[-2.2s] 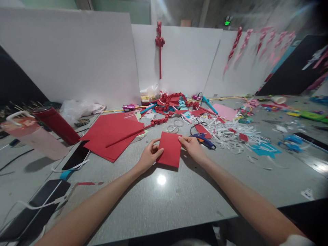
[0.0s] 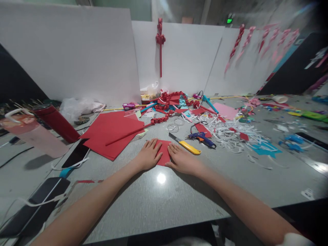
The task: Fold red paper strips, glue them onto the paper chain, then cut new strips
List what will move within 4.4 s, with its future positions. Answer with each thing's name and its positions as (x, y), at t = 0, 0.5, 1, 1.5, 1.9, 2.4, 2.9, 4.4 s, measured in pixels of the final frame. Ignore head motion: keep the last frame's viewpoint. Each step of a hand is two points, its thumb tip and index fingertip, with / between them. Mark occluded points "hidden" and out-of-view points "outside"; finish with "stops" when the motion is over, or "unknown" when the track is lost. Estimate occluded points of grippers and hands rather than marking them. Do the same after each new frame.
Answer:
small folded red paper: (163, 152) (162, 151) (162, 151) (161, 152) (160, 152) (161, 152) (162, 152) (155, 148)
yellow utility knife: (186, 145) (186, 145) (186, 145) (186, 144) (185, 147) (184, 148) (184, 148) (184, 172)
left hand: (161, 153)/(162, 144) (169, 162)/(172, 160) (169, 163)/(173, 161) (169, 163)/(174, 158) (168, 162)/(173, 155) (161, 151)/(166, 143) (159, 150)/(165, 144) (157, 149)/(161, 145)
right hand: (165, 165)/(166, 148) (169, 162)/(168, 147) (174, 158)/(169, 144) (178, 150)/(175, 145) (181, 146)/(182, 145) (180, 147)/(181, 145) (181, 147)/(181, 145) (188, 175)/(175, 165)

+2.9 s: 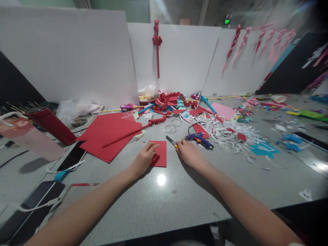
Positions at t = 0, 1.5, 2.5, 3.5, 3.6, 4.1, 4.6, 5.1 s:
small folded red paper: (158, 154) (152, 150) (152, 151) (152, 150) (152, 150) (152, 150) (153, 155) (153, 155)
yellow utility knife: (180, 150) (180, 174) (178, 173) (177, 170) (175, 167) (174, 163) (174, 172) (174, 166)
left hand: (156, 151)/(161, 146) (153, 151)/(158, 147) (154, 151)/(158, 147) (162, 156)/(163, 152) (162, 156)/(163, 152) (162, 156)/(163, 152) (162, 154)/(164, 148) (165, 161)/(163, 145)
right hand: (177, 149)/(178, 147) (184, 177)/(171, 167) (181, 177)/(171, 165) (182, 174)/(169, 162) (182, 172)/(168, 161) (179, 167)/(167, 158) (180, 179)/(167, 167) (177, 171)/(167, 160)

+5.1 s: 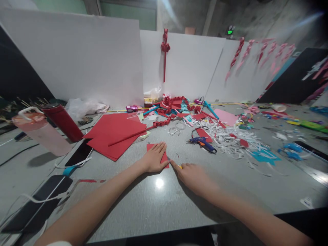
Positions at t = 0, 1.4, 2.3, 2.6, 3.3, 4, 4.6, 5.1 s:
small folded red paper: (158, 156) (157, 156) (159, 156) (159, 156) (161, 144) (163, 140) (169, 137) (164, 141)
yellow utility knife: (179, 167) (177, 146) stops
left hand: (169, 162)/(168, 147) (167, 157)/(164, 141) (156, 151)/(159, 138) (157, 151)/(160, 140) (154, 140)/(155, 140) (155, 141)/(157, 142) (162, 144)/(161, 144) (160, 144)/(159, 146)
right hand: (182, 172)/(172, 161) (177, 146)/(173, 138) (162, 149)/(164, 151) (161, 150)/(167, 154) (168, 142)/(167, 146) (172, 140)/(171, 143) (182, 133)/(181, 143) (174, 145)/(168, 138)

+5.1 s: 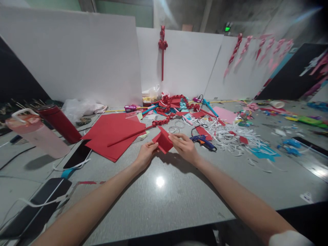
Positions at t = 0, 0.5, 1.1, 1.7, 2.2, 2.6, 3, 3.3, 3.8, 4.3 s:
small folded red paper: (163, 140) (159, 142) (162, 146) (165, 148) (165, 149) (166, 150) (168, 145) (167, 144) (165, 144) (164, 142)
left hand: (160, 143)/(159, 145) (158, 142)/(157, 141) (159, 145)/(161, 142) (161, 148)/(165, 145) (161, 149)/(165, 148) (162, 149)/(165, 151) (163, 149)/(164, 152) (163, 147)/(163, 152) stops
right hand: (174, 144)/(168, 138) (165, 153)/(157, 149) (168, 146)/(167, 133) (168, 145)/(166, 142) (170, 143)/(167, 143) (171, 141)/(169, 145) (174, 138)/(171, 143) (171, 139)/(172, 147) (170, 141)/(170, 149) (169, 143)/(169, 150)

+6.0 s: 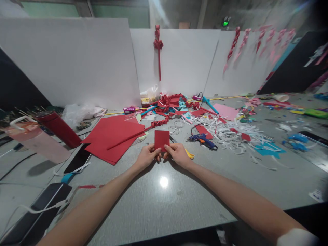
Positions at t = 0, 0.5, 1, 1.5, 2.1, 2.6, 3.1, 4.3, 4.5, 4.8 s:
small folded red paper: (162, 141) (163, 144) (164, 146) (165, 152) (159, 151) stops
yellow utility knife: (183, 150) (183, 150) (183, 150) (183, 150) (178, 147) (186, 161) (187, 158) (181, 161) (181, 161) (179, 158)
left hand: (163, 148)/(162, 151) (162, 149)/(160, 156) (164, 152)/(160, 160) (162, 149)/(163, 150) (156, 150)/(162, 143) (162, 159)/(168, 148) (166, 156)/(168, 147) stops
right hand: (164, 146)/(163, 154) (165, 144)/(165, 156) (170, 141)/(169, 148) (171, 139)/(174, 149) (180, 151)/(176, 144) (197, 169)/(179, 161) (196, 167)/(180, 160) (186, 166)/(178, 160) (186, 165)/(177, 159) (184, 163)/(175, 157)

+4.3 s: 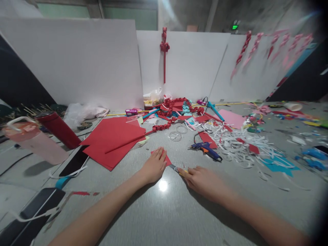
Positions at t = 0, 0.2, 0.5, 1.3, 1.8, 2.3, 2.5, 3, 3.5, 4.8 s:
yellow utility knife: (182, 173) (182, 173) (180, 170) (182, 173) (180, 169) (181, 166) (181, 165) (181, 165) stops
right hand: (187, 178)/(178, 170) (187, 177)/(177, 169) (185, 174)/(176, 167) (186, 177)/(178, 169) (182, 171)/(175, 162) (182, 167)/(175, 158) (181, 166)/(174, 158) (180, 165)/(174, 157) stops

